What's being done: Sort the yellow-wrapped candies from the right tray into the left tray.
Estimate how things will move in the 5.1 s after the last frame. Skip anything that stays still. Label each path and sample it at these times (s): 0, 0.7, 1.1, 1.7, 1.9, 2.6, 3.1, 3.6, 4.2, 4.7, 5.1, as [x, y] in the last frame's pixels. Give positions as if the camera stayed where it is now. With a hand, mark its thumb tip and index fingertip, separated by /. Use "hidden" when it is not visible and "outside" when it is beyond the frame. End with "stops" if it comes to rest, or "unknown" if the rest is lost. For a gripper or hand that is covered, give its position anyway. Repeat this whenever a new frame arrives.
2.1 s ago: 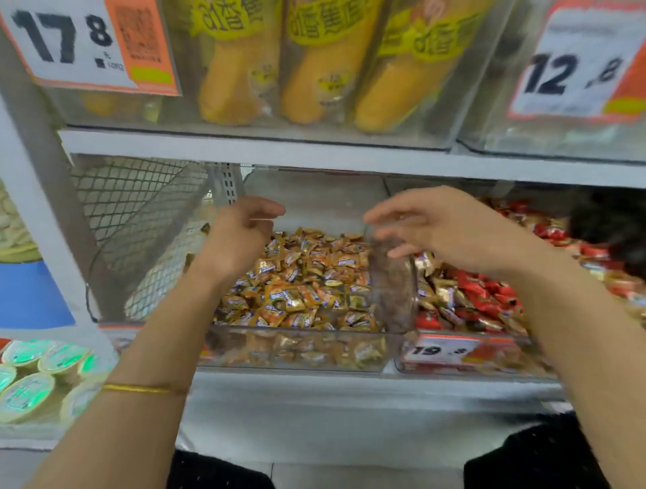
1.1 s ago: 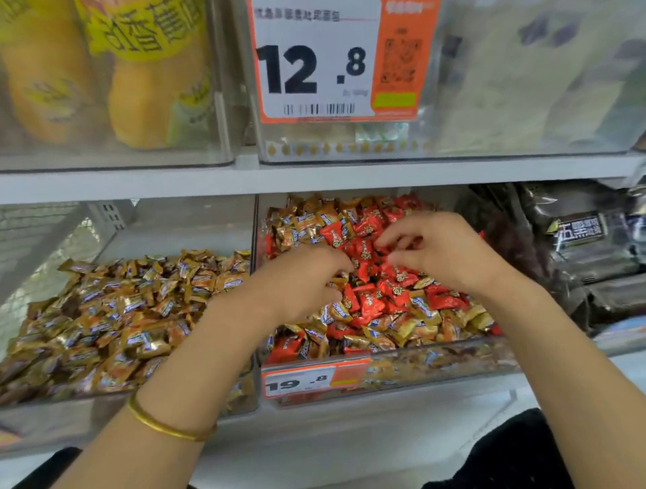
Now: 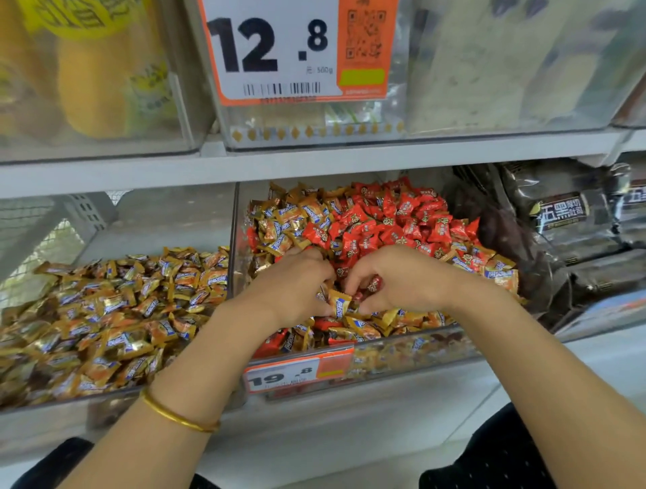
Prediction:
bunch of yellow-wrapped candies: [336, 300] [326, 292] [324, 257] [177, 249] [116, 272] hidden hidden hidden hidden hidden hidden
bunch of yellow-wrapped candies: hidden [376, 268] [387, 307] [256, 251] [191, 250] hidden hidden hidden hidden hidden hidden
bunch of yellow-wrapped candies: hidden hidden hidden hidden hidden hidden hidden hidden [338, 238] [382, 225] [382, 228]
left hand: [337, 304]/[339, 272] [332, 287]/[321, 282] [325, 251]/[313, 249] [173, 235]/[158, 235] [118, 254]/[97, 258] [178, 236]/[182, 223] [247, 225]/[249, 199] [241, 230]/[240, 199] [261, 219]/[282, 191] [335, 232]/[315, 202] [327, 234]/[315, 215]
right hand: [354, 307]/[340, 290] [373, 273]/[372, 264] [380, 323]/[367, 307] [239, 232]/[229, 243] [165, 224]/[158, 243] [256, 239]/[241, 234] [328, 210]/[311, 204] [256, 250]/[242, 206] [318, 256]/[309, 233] [366, 196]/[360, 195] [368, 199]/[363, 196]

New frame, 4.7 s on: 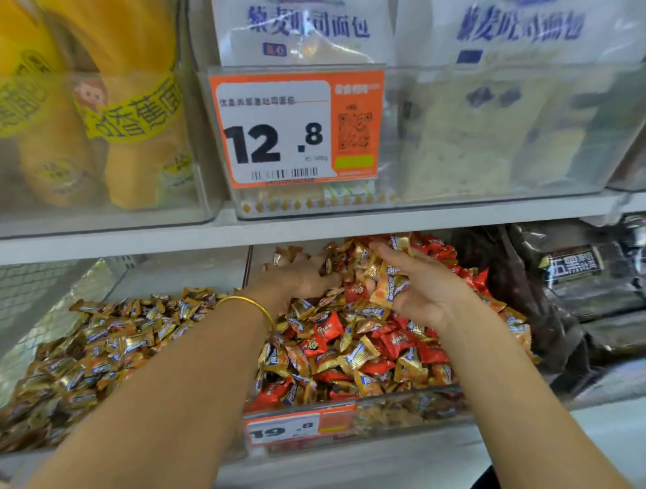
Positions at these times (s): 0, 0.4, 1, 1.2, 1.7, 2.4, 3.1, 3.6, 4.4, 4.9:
bunch of yellow-wrapped candies: [387, 276] [387, 279] [374, 279] [332, 298] [182, 329] hidden hidden hidden hidden hidden
bunch of yellow-wrapped candies: hidden [320, 269] [301, 281] [246, 303] [118, 353] hidden hidden hidden hidden hidden
bunch of yellow-wrapped candies: hidden hidden hidden hidden hidden hidden hidden [324, 279] [387, 274] [365, 298]
left hand: [345, 278]/[326, 247] [335, 281]/[325, 261] [306, 254]/[317, 257] [241, 284]/[275, 277] [102, 308]/[137, 314] [219, 289]/[229, 263] [257, 282]/[270, 262] [260, 283]/[287, 271] [308, 299]/[307, 266] [305, 303]/[310, 271]
right hand: [370, 249]/[366, 247] [373, 251]/[370, 246] [361, 251]/[343, 259] [323, 277]/[299, 284] [150, 309]/[159, 304] [330, 284]/[306, 278] [256, 341]/[252, 309] [314, 275]/[310, 269] [376, 240]/[368, 259] [375, 287]/[364, 282]

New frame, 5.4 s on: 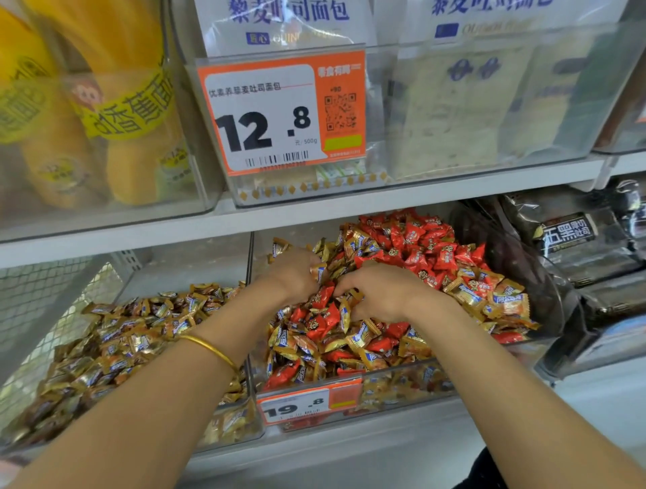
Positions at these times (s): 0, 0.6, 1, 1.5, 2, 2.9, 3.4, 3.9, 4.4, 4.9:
bunch of yellow-wrapped candies: [350, 299] [362, 260] [264, 303] hidden hidden hidden hidden hidden hidden hidden
bunch of yellow-wrapped candies: [319, 271] [270, 265] [176, 298] hidden hidden hidden hidden hidden hidden hidden
bunch of yellow-wrapped candies: hidden hidden hidden hidden hidden [304, 277] [291, 269] stops
bunch of yellow-wrapped candies: hidden hidden hidden hidden hidden [360, 288] [322, 317] [362, 290] [340, 302] [320, 313]
left hand: [314, 282]/[319, 255] [280, 273]/[292, 253] [187, 308]/[198, 283] [153, 326]/[163, 274] [323, 348]/[315, 320] [305, 277]/[309, 259] [295, 268]/[296, 247] stops
right hand: [348, 311]/[329, 283] [356, 251]/[357, 244] [249, 300]/[243, 301] [179, 284]/[177, 268] [344, 313]/[349, 312] [338, 315]/[327, 294] [310, 328]/[302, 315] [338, 302]/[320, 306] [331, 352]/[295, 327] [312, 326]/[297, 309]

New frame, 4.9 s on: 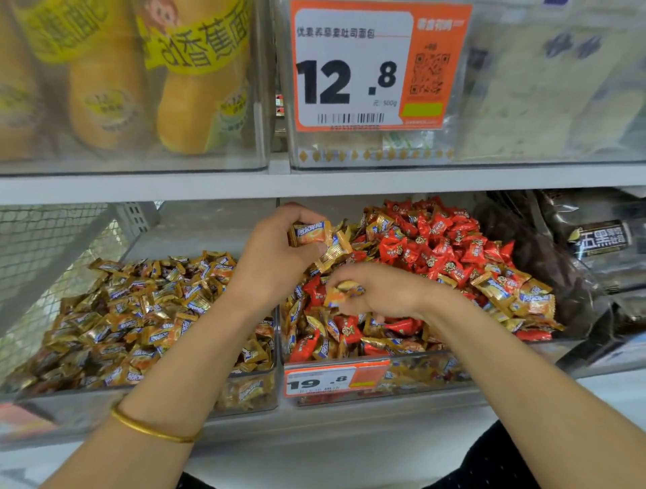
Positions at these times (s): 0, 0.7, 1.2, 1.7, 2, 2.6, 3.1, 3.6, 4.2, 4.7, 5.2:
bunch of yellow-wrapped candies: [321, 241] [217, 251] hidden hidden hidden hidden hidden hidden hidden hidden hidden
bunch of yellow-wrapped candies: [343, 292] [272, 241] hidden hidden hidden hidden hidden hidden hidden hidden hidden
bunch of yellow-wrapped candies: hidden hidden hidden hidden hidden hidden hidden [348, 300] [342, 261] [313, 254] hidden
bunch of yellow-wrapped candies: hidden hidden hidden hidden hidden hidden hidden [372, 290] [402, 230] [381, 230] hidden
left hand: [325, 244]/[329, 220] [230, 255]/[226, 234] [254, 243]/[264, 207] [282, 241]/[289, 213] [283, 242]/[291, 217] [322, 244]/[349, 223] [382, 314]/[372, 266] [352, 324]/[352, 285] [358, 249]/[362, 235] [323, 242]/[327, 220] [203, 253]/[204, 219]
right hand: [335, 304]/[318, 286] [244, 251]/[243, 243] [346, 248]/[317, 235] [295, 229]/[290, 228] [294, 244]/[300, 249] [368, 287]/[345, 271] [400, 264]/[373, 254] [365, 307]/[346, 271] [390, 230]/[395, 213] [374, 244]/[378, 223] [220, 265]/[231, 219]

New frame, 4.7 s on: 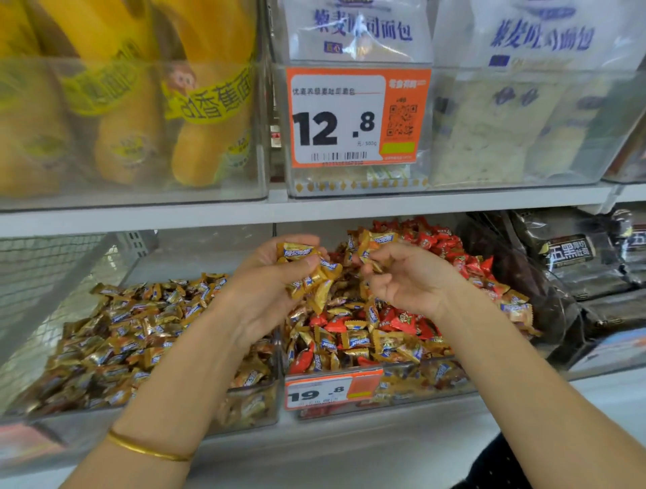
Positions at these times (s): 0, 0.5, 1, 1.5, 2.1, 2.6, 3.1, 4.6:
bunch of yellow-wrapped candies: hidden hidden hidden [353, 321] [356, 314] [388, 298] [394, 315] [316, 263]
bunch of yellow-wrapped candies: hidden hidden hidden [385, 334] [422, 284] [457, 302] [450, 320] [400, 270]
left hand: [318, 261]/[321, 241] [207, 275]/[207, 243] [355, 308]/[376, 286] [358, 343]/[369, 310] [358, 323]/[367, 301] [393, 308]/[393, 273] [388, 323]/[417, 311] [338, 267]/[346, 257]
right hand: [365, 261]/[368, 242] [224, 285]/[233, 242] [389, 348]/[378, 333] [377, 358]/[364, 317] [419, 279]/[425, 273] [431, 318]/[441, 322] [436, 336]/[411, 313] [376, 271]/[378, 256]

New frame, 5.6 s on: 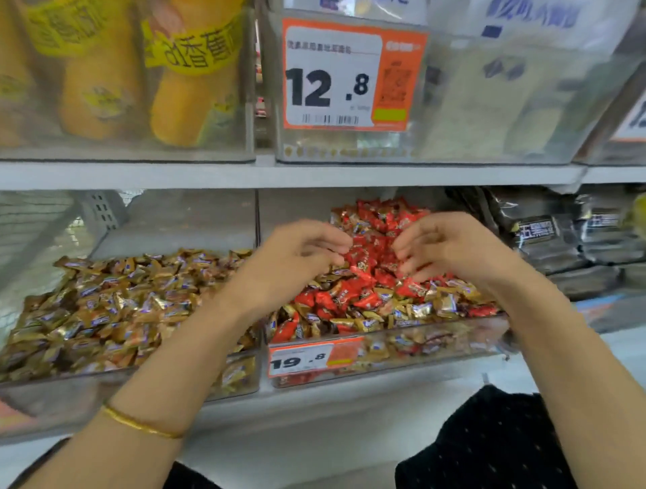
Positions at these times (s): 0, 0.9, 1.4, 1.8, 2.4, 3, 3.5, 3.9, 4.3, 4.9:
bunch of yellow-wrapped candies: hidden [386, 306] [400, 271] [430, 256] [432, 255] [436, 252] [437, 238] [422, 234] [349, 229] hidden
bunch of yellow-wrapped candies: hidden hidden hidden hidden [393, 308] [402, 306] [381, 270] [360, 243] [277, 253] hidden
left hand: [329, 255]/[355, 244] [349, 289]/[354, 272] [366, 272]/[377, 259] [394, 323]/[405, 274] [401, 341]/[410, 295] [406, 302]/[401, 299] [380, 249]/[387, 251] [358, 225]/[363, 225] [273, 228]/[276, 231] [156, 237]/[172, 230]
right hand: [417, 257]/[397, 255] [392, 322]/[360, 294] [393, 283]/[386, 253] [421, 261]/[410, 248] [422, 260]/[413, 245] [425, 255]/[415, 243] [428, 238]/[423, 227] [415, 235]/[408, 225] [338, 237]/[332, 223] [237, 251]/[213, 227]

